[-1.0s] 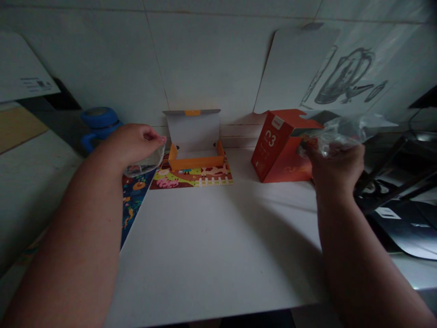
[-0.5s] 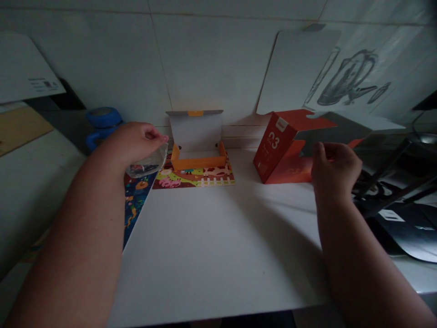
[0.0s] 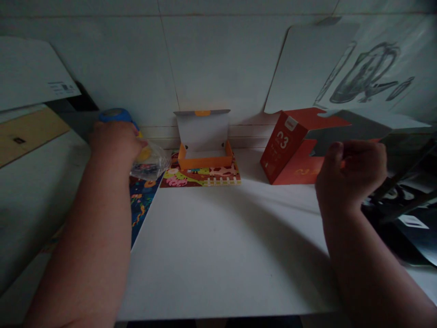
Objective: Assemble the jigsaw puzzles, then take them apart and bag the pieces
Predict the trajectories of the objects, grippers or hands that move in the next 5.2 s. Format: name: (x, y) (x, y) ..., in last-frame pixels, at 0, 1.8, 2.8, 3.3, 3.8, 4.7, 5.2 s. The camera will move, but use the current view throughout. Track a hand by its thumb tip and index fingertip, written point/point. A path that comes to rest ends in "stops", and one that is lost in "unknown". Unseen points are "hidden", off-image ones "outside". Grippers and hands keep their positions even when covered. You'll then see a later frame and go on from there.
clear plastic zip bag: (150, 161) (226, 176) (229, 174) (232, 173) (234, 155) (218, 167) (198, 146)
forest animal jigsaw puzzle: (140, 204) (116, 212) (107, 230) (154, 251) (197, 236) (221, 233) (221, 233)
left hand: (149, 142)/(136, 138) (136, 175)/(132, 176) (123, 187)/(112, 186) (120, 217)/(94, 235) (155, 231)/(137, 243) (199, 191)/(199, 166) (177, 138)/(179, 132)
right hand: (336, 150)/(335, 153) (258, 179)/(257, 174) (261, 176)/(260, 171) (264, 171)/(264, 169) (265, 167)/(269, 165) (245, 186)/(241, 178) (247, 186)/(242, 179)

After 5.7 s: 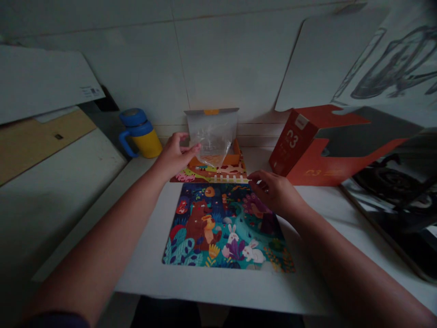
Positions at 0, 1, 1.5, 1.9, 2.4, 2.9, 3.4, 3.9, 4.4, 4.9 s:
stack of dark jigsaw pieces: hidden hidden hidden (185, 191) (183, 191) (183, 190) (182, 190) (181, 189) (177, 195) (181, 199)
stack of dark jigsaw pieces: hidden hidden (266, 194) (269, 192) (273, 194) (273, 193) (272, 194) (268, 202) (267, 203) (270, 205)
right hand: (253, 184)/(249, 181) (258, 201)/(263, 188) (254, 201)/(264, 192) (261, 199)/(264, 196) (264, 199)/(266, 195) (265, 197)/(267, 195) (262, 197)/(268, 196) (263, 212)/(264, 204) (263, 215)/(264, 200) (261, 218)/(262, 208)

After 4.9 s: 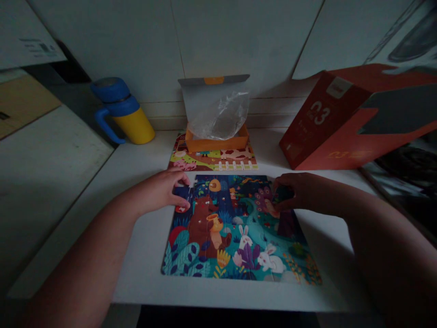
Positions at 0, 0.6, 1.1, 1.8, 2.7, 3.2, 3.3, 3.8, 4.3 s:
stack of dark jigsaw pieces: (181, 191) (183, 189) (199, 183) (202, 183) (205, 177) (214, 184) (214, 184) (215, 185) (199, 175)
stack of dark jigsaw pieces: (284, 193) (284, 191) (266, 182) (265, 182) (257, 179) (251, 182) (251, 182) (249, 185) (258, 181)
left hand: (188, 204)/(187, 186) (194, 200)/(191, 189) (208, 191)/(210, 174) (211, 194)/(210, 176) (218, 184)/(214, 173) (223, 194)/(217, 178) (223, 194)/(216, 178) (224, 195)/(218, 177) (210, 185)/(207, 176)
right hand: (275, 208)/(274, 197) (274, 205)/(277, 196) (258, 193)/(259, 183) (257, 192)/(256, 178) (246, 188)/(253, 184) (242, 192)/(244, 178) (243, 192)/(243, 179) (241, 192)/(237, 181) (250, 189)/(248, 180)

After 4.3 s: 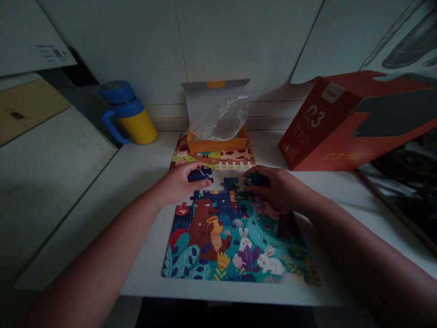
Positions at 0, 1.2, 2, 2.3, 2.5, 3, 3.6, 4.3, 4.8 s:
stack of dark jigsaw pieces: (200, 174) (198, 194) (198, 191) (200, 195) (200, 196) (197, 191) stops
stack of dark jigsaw pieces: (257, 180) (269, 194) (269, 196) (270, 197) (270, 199) (273, 194) (267, 206) (232, 229) (233, 227)
left hand: (211, 183)/(208, 176) (205, 206)/(203, 189) (208, 198)/(203, 191) (208, 210)/(205, 189) (209, 210)/(204, 190) (206, 201)/(204, 190) (204, 204)/(201, 194) (205, 201)/(197, 191) (208, 202)/(200, 194)
right hand: (249, 188)/(247, 179) (263, 209)/(262, 190) (266, 213)/(263, 196) (267, 212)/(262, 193) (268, 215)/(264, 194) (264, 209)/(265, 197) (260, 223)/(259, 214) (222, 249)/(218, 229) (223, 249)/(222, 226)

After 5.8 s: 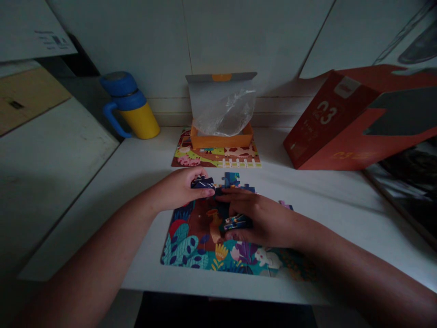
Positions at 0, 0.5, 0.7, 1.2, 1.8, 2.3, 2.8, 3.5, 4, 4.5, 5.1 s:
stack of dark jigsaw pieces: (202, 183) (202, 183) (202, 183) (202, 184) (180, 195) stops
stack of dark jigsaw pieces: (237, 222) (237, 228) (236, 229) (239, 227) (289, 192) (288, 207) stops
left hand: (216, 191)/(208, 185) (216, 191)/(208, 184) (215, 192)/(208, 185) (216, 193)/(208, 186) (187, 206)/(184, 196) (182, 212)/(185, 195) (182, 213)/(185, 196) (183, 210)/(177, 197) (183, 211)/(179, 196) (184, 213)/(183, 198) (184, 213)/(183, 198)
right hand: (226, 244)/(221, 221) (228, 248)/(218, 231) (228, 249)/(218, 238) (228, 247)/(220, 226) (275, 202)/(284, 197) (288, 225)/(281, 204) (285, 227)/(283, 204) (286, 227)/(287, 213) (283, 226)/(285, 209) stops

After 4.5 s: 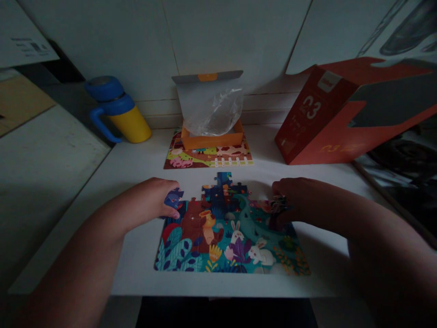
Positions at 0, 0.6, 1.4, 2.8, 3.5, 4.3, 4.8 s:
stack of dark jigsaw pieces: (173, 200) (173, 200) (175, 208) (177, 208) (173, 213) (217, 194) (226, 195)
stack of dark jigsaw pieces: (279, 206) (281, 204) (280, 205) (277, 203) (279, 208) (235, 211) (229, 208)
left hand: (178, 215)/(177, 201) (178, 215)/(177, 200) (179, 221)/(175, 213) (177, 222)/(180, 213) (176, 223)/(194, 212) (220, 192)/(222, 191) (223, 190)/(229, 191)
right hand: (277, 222)/(278, 206) (277, 221)/(276, 205) (276, 221)/(273, 201) (277, 224)/(270, 200) (277, 227)/(271, 215) (225, 229)/(230, 201) (218, 220)/(226, 191)

